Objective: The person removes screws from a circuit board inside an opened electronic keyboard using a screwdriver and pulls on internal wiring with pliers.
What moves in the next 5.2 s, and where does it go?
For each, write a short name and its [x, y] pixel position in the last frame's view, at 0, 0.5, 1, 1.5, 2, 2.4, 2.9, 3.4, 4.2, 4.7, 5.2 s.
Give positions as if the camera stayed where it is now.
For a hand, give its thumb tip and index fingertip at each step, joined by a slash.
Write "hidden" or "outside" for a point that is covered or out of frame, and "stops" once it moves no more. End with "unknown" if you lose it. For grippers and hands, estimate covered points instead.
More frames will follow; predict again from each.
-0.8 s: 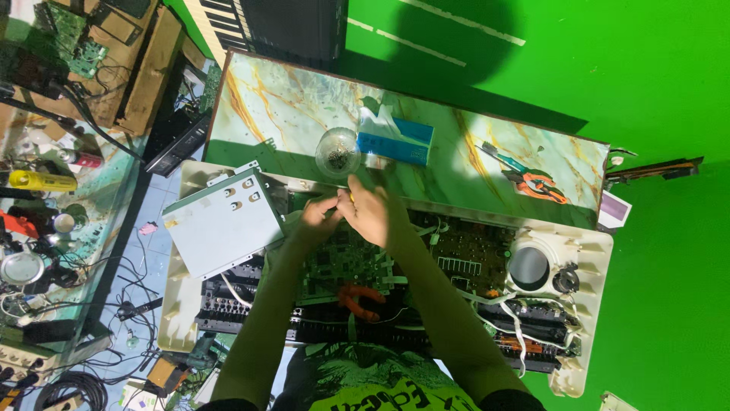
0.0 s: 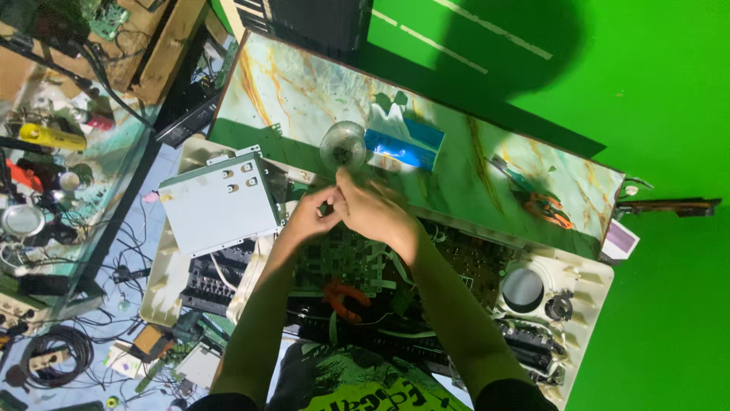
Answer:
red screwdriver with yellow cap: [332, 205] [333, 204] [336, 205] [341, 199] [342, 198] [339, 199] [337, 198] [337, 199] [346, 205] [360, 204] [377, 217]
left hand: [340, 214]/[342, 200] [347, 205]/[343, 197] [344, 204]/[341, 191] [351, 203]/[344, 187] [353, 204]/[348, 186] [354, 203]/[347, 186] [351, 203]/[344, 190] [350, 204]/[345, 188] [346, 202]/[342, 199] [348, 202]/[336, 206] [347, 202]/[336, 202]
right hand: [336, 197]/[342, 175] [339, 193]/[346, 171] [334, 192]/[343, 170] [343, 184]/[356, 169] [345, 182]/[357, 169] [345, 188]/[349, 175] [343, 187]/[354, 172] [340, 181]/[349, 165] [337, 212]/[345, 190] [352, 211]/[363, 190] [406, 221]/[409, 214]

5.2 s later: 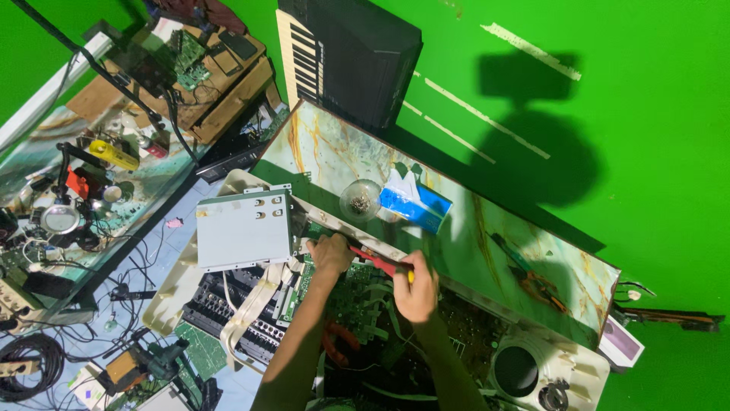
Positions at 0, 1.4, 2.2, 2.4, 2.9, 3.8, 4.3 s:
red screwdriver with yellow cap: [378, 261] [379, 272] [365, 242] hidden hidden [362, 260] [340, 295]
small metal screw: hidden [343, 256] [361, 198] [361, 189] hidden hidden hidden
left hand: [355, 252]/[345, 250] [348, 259]/[344, 255] [359, 202]/[356, 195] [354, 186]/[352, 181] [356, 191]/[355, 183] [350, 295]/[355, 279] [339, 319]/[349, 307]
right hand: [402, 269]/[406, 264] [398, 290]/[399, 280] [363, 204]/[366, 198] [367, 192]/[371, 188] [374, 196]/[377, 189] [374, 283]/[383, 272] [354, 331]/[364, 319]

